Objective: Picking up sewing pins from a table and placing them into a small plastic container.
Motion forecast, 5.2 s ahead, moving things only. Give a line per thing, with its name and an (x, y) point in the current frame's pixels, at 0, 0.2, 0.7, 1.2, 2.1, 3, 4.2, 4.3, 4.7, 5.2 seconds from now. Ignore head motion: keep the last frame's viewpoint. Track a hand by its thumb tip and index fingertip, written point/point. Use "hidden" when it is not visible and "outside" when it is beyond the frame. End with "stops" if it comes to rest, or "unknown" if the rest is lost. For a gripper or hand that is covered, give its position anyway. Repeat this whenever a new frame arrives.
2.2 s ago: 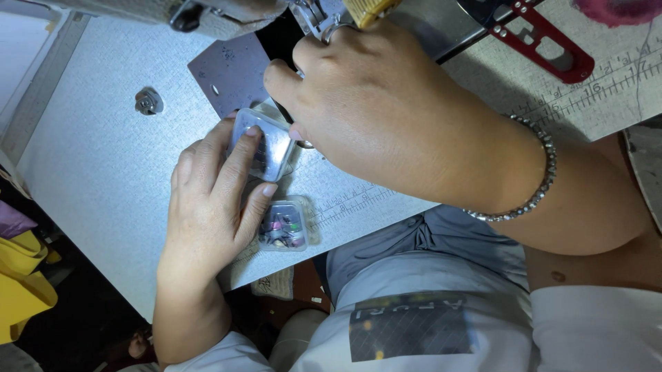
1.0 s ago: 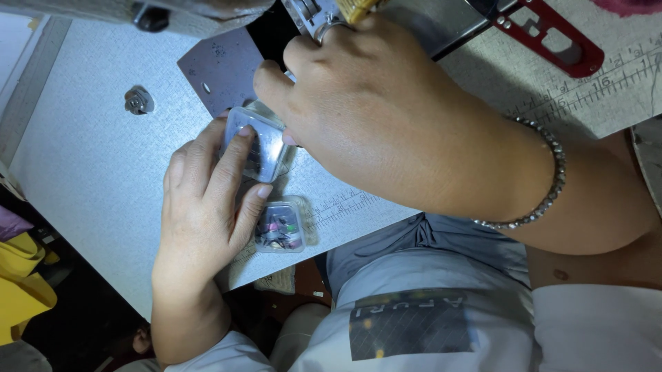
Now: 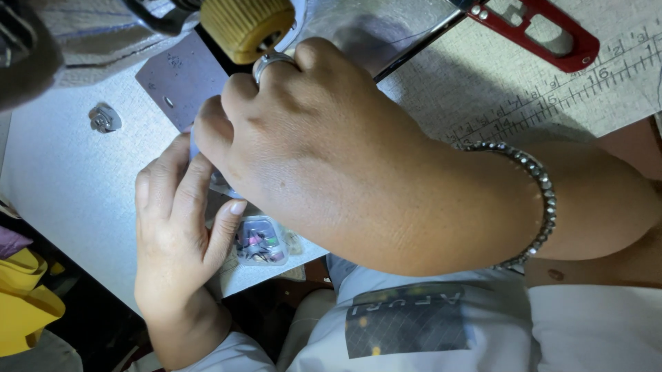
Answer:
clear plastic pin box with hinged lid: (215, 169) (215, 169) hidden hidden (218, 167) (219, 166) hidden hidden (218, 139) hidden
left hand: (239, 202)/(210, 148) (239, 203)/(211, 149) (242, 200)/(212, 145) (243, 197)/(215, 144) (240, 204)/(210, 153) (239, 204)/(209, 152) (241, 198)/(216, 144) (243, 198)/(217, 147) (229, 180)/(219, 151) (242, 189)/(216, 145)
right hand: (252, 124)/(248, 137) (254, 121)/(251, 134) (257, 126)/(253, 149) (265, 141)/(242, 137) (251, 113)/(258, 141) (253, 110)/(260, 142) (257, 126)/(255, 141) (258, 125)/(257, 141) (338, 65)/(337, 72) (337, 104)/(335, 109)

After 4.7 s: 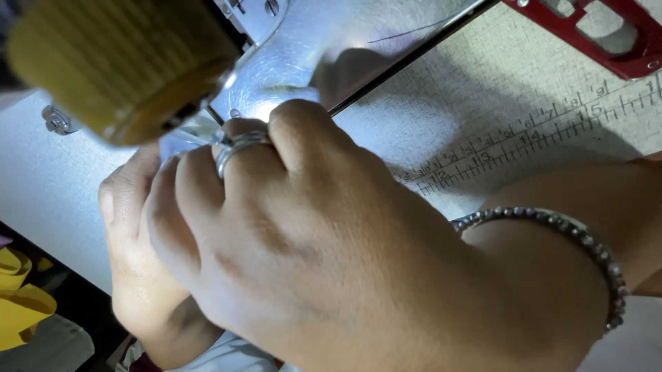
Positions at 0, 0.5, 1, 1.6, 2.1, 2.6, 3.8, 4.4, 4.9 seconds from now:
clear plastic pin box with hinged lid: (191, 145) hidden hidden hidden hidden hidden (178, 154) (174, 162) (183, 172)
left hand: (207, 192)/(195, 157) (219, 207)/(188, 155) (220, 222)/(179, 158) (218, 230)/(176, 158) (218, 224)/(177, 156) (214, 213)/(177, 155) (204, 365)/(175, 312) (198, 330)/(186, 308) (191, 331)/(184, 315)
right hand: (334, 46)/(332, 55) (332, 91)/(330, 97) (325, 114)/(323, 118) (310, 146)/(308, 148) (301, 171)/(297, 172) (294, 197)/(290, 197) (261, 269)/(256, 266) (282, 276)/(277, 271) (290, 285)/(284, 280)

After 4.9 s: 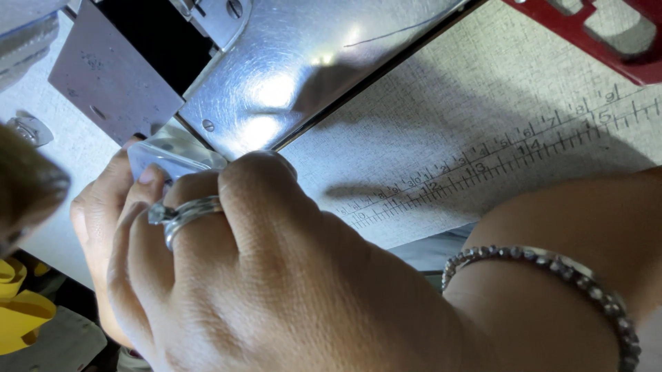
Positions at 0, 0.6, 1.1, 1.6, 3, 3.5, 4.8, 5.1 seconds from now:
clear plastic pin box with hinged lid: (173, 170) (172, 173) (174, 175) (180, 182) (163, 231) stops
left hand: (189, 333)/(181, 316) (180, 296)/(179, 290) (168, 280)/(174, 285) (148, 171)/(174, 178) (189, 274)/(145, 216) (193, 270)/(140, 222) (194, 269)/(139, 224) (196, 269)/(142, 219)
right hand: (287, 284)/(281, 278) (306, 265)/(299, 258) (292, 231)/(285, 222) (189, 318)/(166, 290) (187, 200)/(162, 180) (199, 187)/(173, 158) (207, 179)/(192, 146) (207, 183)/(187, 152)

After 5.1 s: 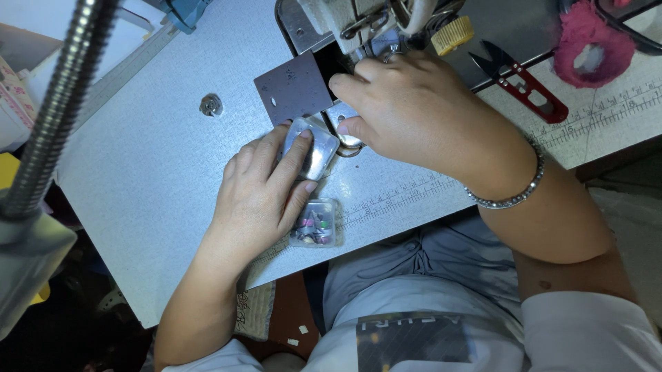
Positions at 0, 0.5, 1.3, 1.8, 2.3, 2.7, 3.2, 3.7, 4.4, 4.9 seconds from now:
right hand: (347, 125)/(355, 101) (347, 124)/(356, 100) (348, 127)/(358, 102) (346, 135)/(358, 108) (349, 141)/(356, 116) (349, 142)/(354, 117) (353, 126)/(352, 115) (366, 116)/(360, 122) (367, 114)/(359, 118) (364, 115)/(357, 116)

